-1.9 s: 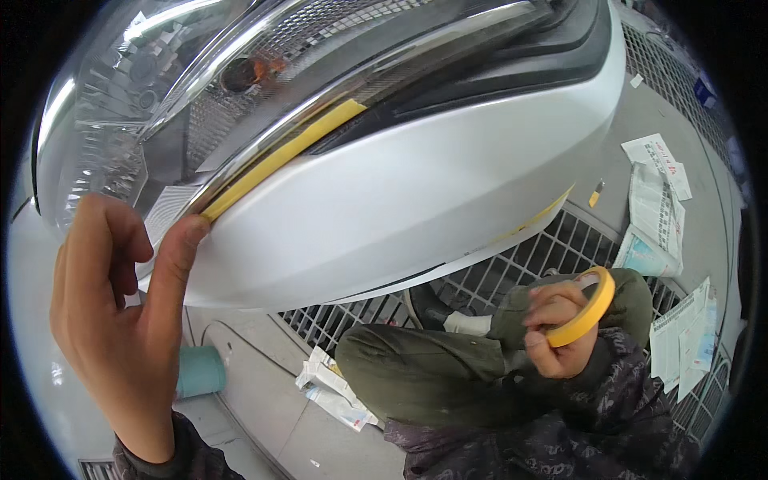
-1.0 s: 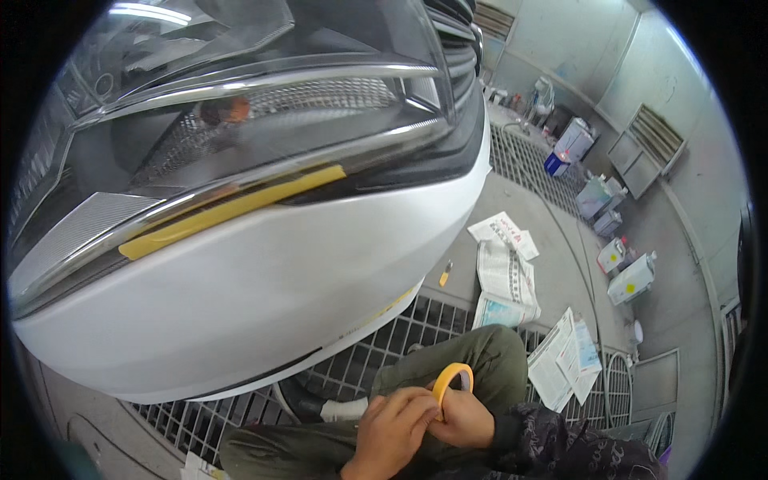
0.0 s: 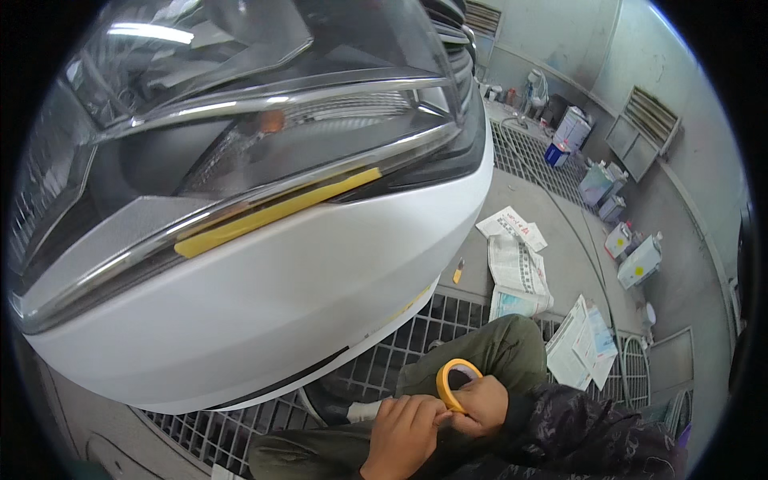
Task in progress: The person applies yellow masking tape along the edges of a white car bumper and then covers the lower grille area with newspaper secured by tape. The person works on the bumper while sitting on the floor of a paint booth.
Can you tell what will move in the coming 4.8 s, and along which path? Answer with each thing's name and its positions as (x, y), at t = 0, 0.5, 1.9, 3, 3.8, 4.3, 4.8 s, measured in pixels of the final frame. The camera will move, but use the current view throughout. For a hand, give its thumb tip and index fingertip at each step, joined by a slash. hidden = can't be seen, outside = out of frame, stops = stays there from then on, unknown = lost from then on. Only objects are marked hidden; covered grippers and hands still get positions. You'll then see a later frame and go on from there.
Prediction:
yellow masking tape roll: (460, 385) (506, 310) (467, 204) (458, 193) (433, 171) (442, 145) (425, 189)
short strip of yellow masking tape: hidden hidden (390, 207) (379, 200) (358, 207) (349, 192) (321, 207)
left hand: (444, 413)/(439, 408) (396, 374)/(406, 342) (453, 360)/(457, 349) (442, 349)/(446, 335) (440, 326)/(411, 324) (404, 297)/(398, 290) (227, 185)/(247, 151)
right hand: (450, 418)/(456, 409) (464, 350)/(456, 329) (423, 224)/(417, 233) (408, 199)/(412, 225) (381, 196)/(391, 221) (382, 177)/(404, 204) (361, 224)/(385, 229)

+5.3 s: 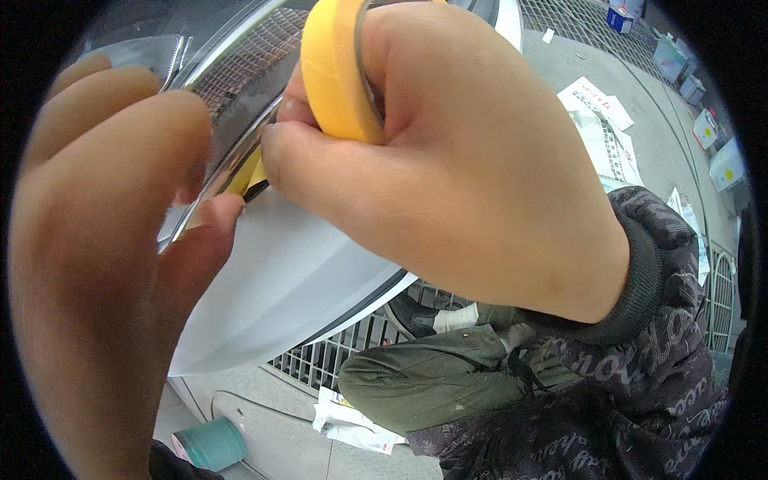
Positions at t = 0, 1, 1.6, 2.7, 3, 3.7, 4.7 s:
yellow masking tape roll: (354, 70) (362, 51) (374, 59) (373, 83) (379, 83) (376, 92) (352, 80)
left hand: (171, 212)/(150, 195) (190, 271)/(165, 249) (226, 241)/(231, 198) (233, 246)/(226, 205) (230, 265)/(210, 217) (238, 243)/(221, 204) (183, 208)/(198, 165)
right hand: (289, 167)/(327, 158) (261, 148)/(307, 145) (292, 143)/(330, 133) (328, 148)/(349, 149) (329, 142)/(349, 142) (324, 140)/(337, 139) (318, 112)/(327, 107)

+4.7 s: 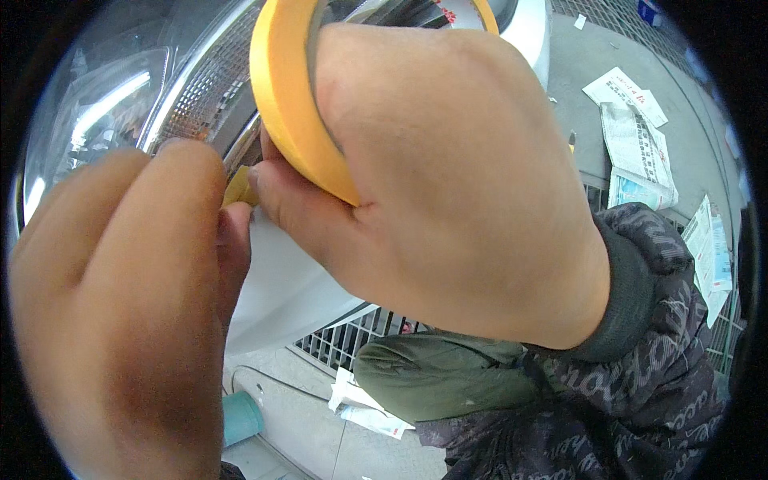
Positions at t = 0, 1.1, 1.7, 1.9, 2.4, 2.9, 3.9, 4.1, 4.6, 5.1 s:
yellow masking tape roll: (354, 90) (598, 173) (593, 173) (595, 179) (594, 179) (591, 179) (579, 180) (580, 179) (573, 184) (576, 187)
short strip of yellow masking tape: (242, 188) (258, 180) (244, 194) (239, 198) (252, 190) (246, 195) (316, 192) stops
left hand: (182, 244)/(187, 208) (221, 187)/(222, 181) (192, 163)/(185, 157) (153, 182)/(135, 165) (217, 194)/(197, 195) (220, 186)/(202, 195) outside (94, 458)/outside (86, 422)/(104, 454) (113, 401)/(137, 430)
right hand: (312, 136)/(328, 120) (568, 176)/(558, 177) (566, 175)/(555, 179) (570, 174)/(558, 180) (570, 180)/(558, 185) (564, 183)/(554, 188) (556, 181)/(548, 188) (557, 176)/(549, 184) (551, 182)/(543, 189) (552, 182)/(546, 188)

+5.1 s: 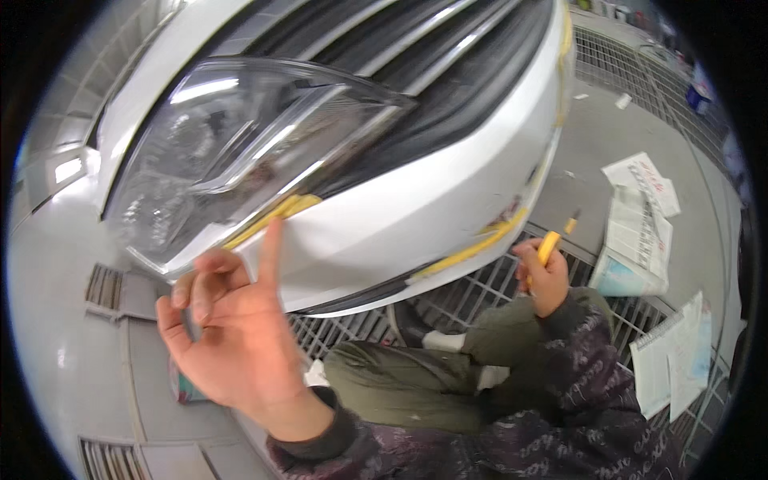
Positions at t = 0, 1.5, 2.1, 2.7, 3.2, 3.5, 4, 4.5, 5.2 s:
yellow masking tape roll: (544, 254) (489, 296) (428, 264) (398, 262) (407, 263) (397, 267) (380, 264) (392, 253) (385, 281)
metal blade with yellow taped handle: (571, 222) (373, 288) (326, 261) (321, 260) (327, 254) (332, 260) (338, 254) (354, 248) (362, 262)
left hand: (170, 299)/(185, 317) (338, 314)/(362, 299) (289, 270)/(324, 281) (287, 259)/(318, 267) (295, 260)/(317, 271) (296, 262)/(315, 275) (289, 255)/(312, 265) (299, 249)/(323, 261) (311, 265)/(330, 278)
right hand: (522, 247)/(518, 251) (412, 305)/(389, 282) (356, 287)/(337, 271) (345, 285)/(330, 269) (350, 277)/(337, 274) (347, 276)/(334, 283) (345, 270)/(326, 272) (348, 270)/(345, 273) (354, 264)/(330, 271)

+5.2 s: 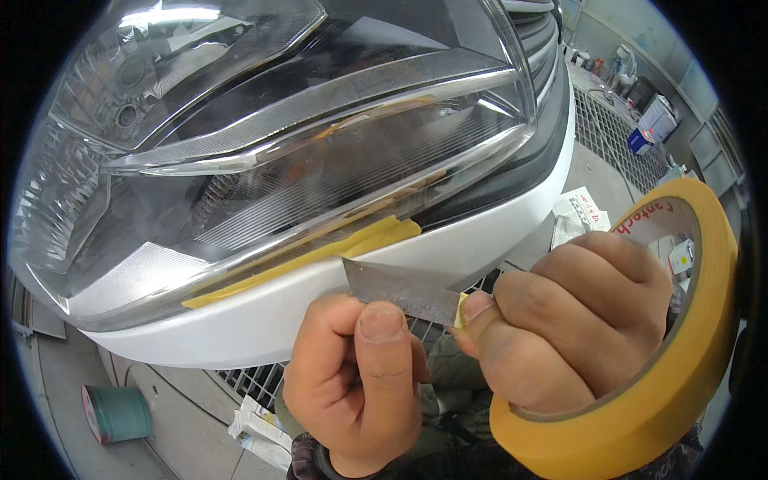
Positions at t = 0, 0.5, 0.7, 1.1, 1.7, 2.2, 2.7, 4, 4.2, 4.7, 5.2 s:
yellow masking tape roll: (622, 334) (632, 318) (601, 340) (609, 285) (570, 269) (523, 358) (477, 377) (470, 376) (470, 373) (472, 372) (467, 384)
metal blade with yellow taped handle: (414, 294) (426, 265) (393, 278) (474, 258) (518, 247) stops
left hand: (389, 308)/(396, 324) (372, 284)/(392, 309) (359, 298)/(377, 327) (444, 372)/(445, 368) (443, 389)/(439, 387) (505, 389)/(513, 373) (454, 415)/(458, 409) (452, 405)/(453, 397) (454, 395)/(450, 386) (456, 395)/(451, 391) (452, 413)/(443, 399)
right hand: (471, 307)/(485, 325) (467, 321)/(471, 311) (458, 335)/(468, 330) (558, 290)/(566, 290) (550, 265)/(555, 260) (493, 405)/(489, 373) (459, 416)/(442, 388) (461, 412)/(458, 396) (460, 411)/(454, 393) (456, 408)/(451, 389) (451, 425)/(446, 400)

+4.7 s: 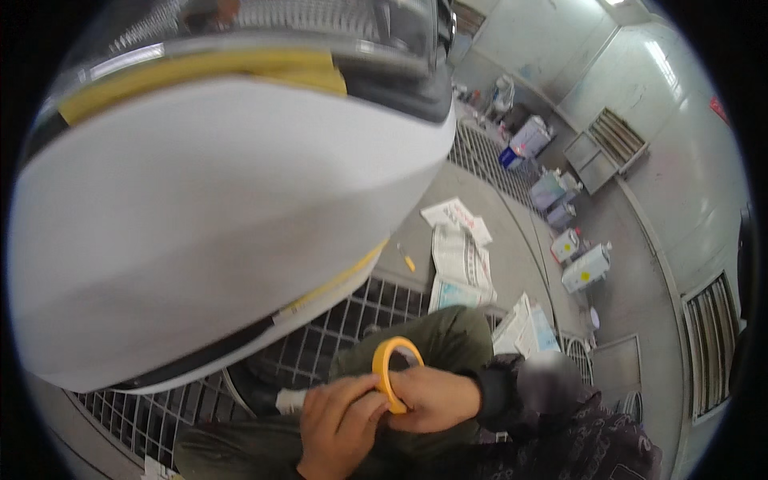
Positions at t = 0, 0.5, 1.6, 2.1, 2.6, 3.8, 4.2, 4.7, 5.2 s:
yellow masking tape roll: (397, 373) (399, 383) (398, 385) (399, 369) (399, 366) (440, 96) (435, 97) (424, 94) (415, 76)
left hand: (388, 402)/(380, 398) (395, 419)/(379, 404) (368, 423)/(380, 411) (382, 416)/(373, 402) (382, 412)/(372, 411) (321, 308)/(287, 221) (281, 229)/(262, 114) (248, 213)/(258, 107) (215, 192)/(231, 116)
right hand: (389, 421)/(377, 399) (394, 438)/(378, 409) (402, 436)/(375, 411) (395, 413)/(387, 395) (414, 385)/(417, 386) (325, 118)/(349, 104) (326, 114)/(348, 108) (322, 113)/(343, 107) (331, 87)/(354, 102)

